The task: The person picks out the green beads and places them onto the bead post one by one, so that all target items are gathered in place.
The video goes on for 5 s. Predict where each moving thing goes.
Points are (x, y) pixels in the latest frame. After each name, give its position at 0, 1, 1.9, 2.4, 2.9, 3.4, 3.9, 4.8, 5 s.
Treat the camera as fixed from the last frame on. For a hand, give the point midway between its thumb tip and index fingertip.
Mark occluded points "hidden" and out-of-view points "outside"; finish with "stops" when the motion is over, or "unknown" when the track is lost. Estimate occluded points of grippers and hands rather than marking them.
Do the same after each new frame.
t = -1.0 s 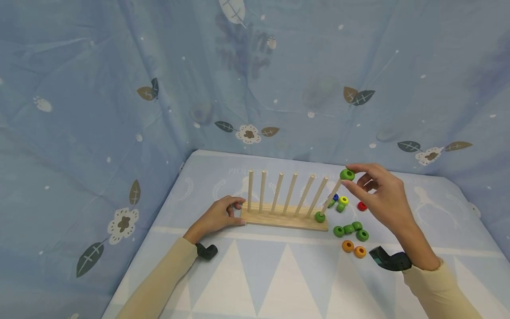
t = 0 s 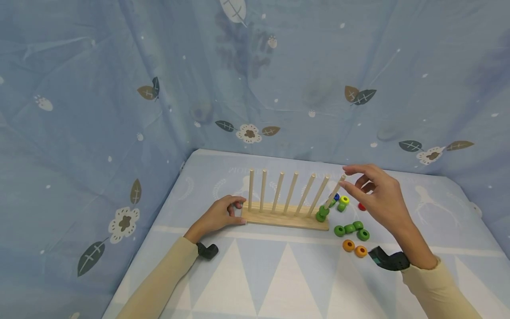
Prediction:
right hand: (342, 178) (351, 190) (358, 203) (357, 208) (358, 213) (359, 220) (360, 225) (360, 229) (360, 230)

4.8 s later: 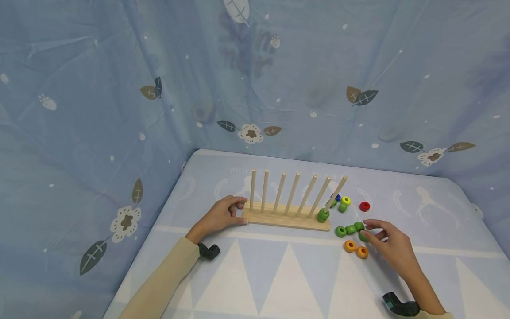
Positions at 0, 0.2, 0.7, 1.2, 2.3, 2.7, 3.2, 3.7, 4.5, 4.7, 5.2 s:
green wooden bead: (363, 236) (363, 236) (365, 234) (365, 235) (365, 235) (367, 233) (368, 231) (369, 228) (369, 223) stops

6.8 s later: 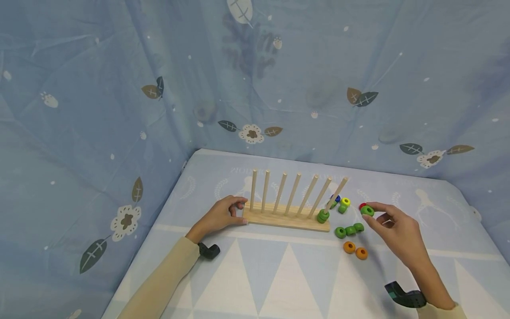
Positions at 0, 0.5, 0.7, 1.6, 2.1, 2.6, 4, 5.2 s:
green wooden bead: (367, 211) (366, 208) (366, 207) (363, 200) (363, 196) (363, 193) (361, 185) (357, 179)
right hand: (365, 212) (364, 209) (363, 207) (360, 200) (361, 197) (360, 194) (357, 186) (353, 180)

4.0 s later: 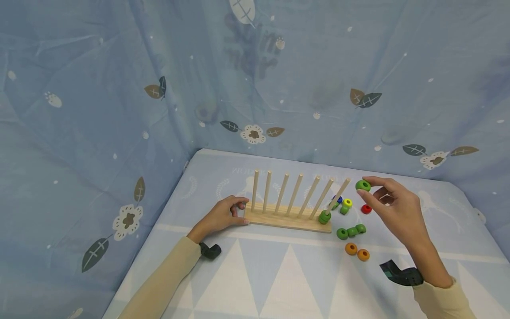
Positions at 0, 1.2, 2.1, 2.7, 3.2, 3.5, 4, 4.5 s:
green wooden bead: (363, 186) (359, 180) (354, 178) (351, 178) (346, 180) (327, 211) stops
right hand: (360, 187) (355, 181) (351, 179) (348, 179) (346, 181) (348, 185) (354, 193) (360, 200)

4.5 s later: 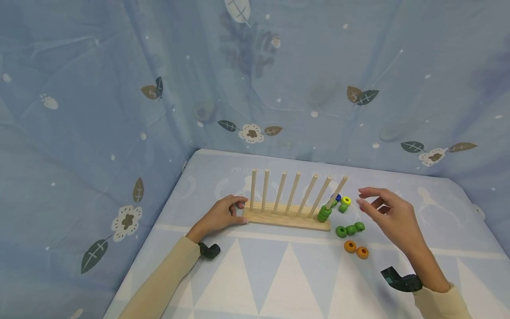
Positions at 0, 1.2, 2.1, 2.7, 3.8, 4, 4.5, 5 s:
right hand: (357, 197) (359, 209) (360, 217) (360, 220) (361, 225) (362, 226) stops

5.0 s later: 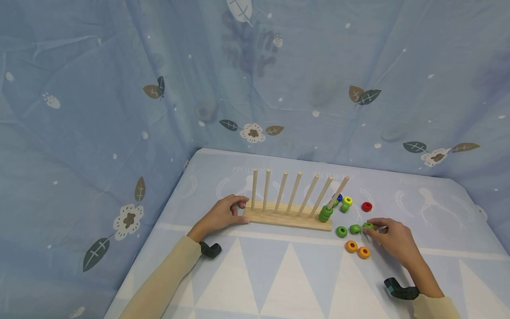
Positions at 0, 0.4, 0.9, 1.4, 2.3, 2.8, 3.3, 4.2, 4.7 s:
green wooden bead: (368, 227) (369, 223) (371, 222) (370, 220) (370, 218) (369, 217) (369, 215) (370, 210) (369, 207)
right hand: (366, 229) (367, 226) (367, 223) (367, 222) (366, 219) (366, 218) (366, 216) (367, 211) (367, 207)

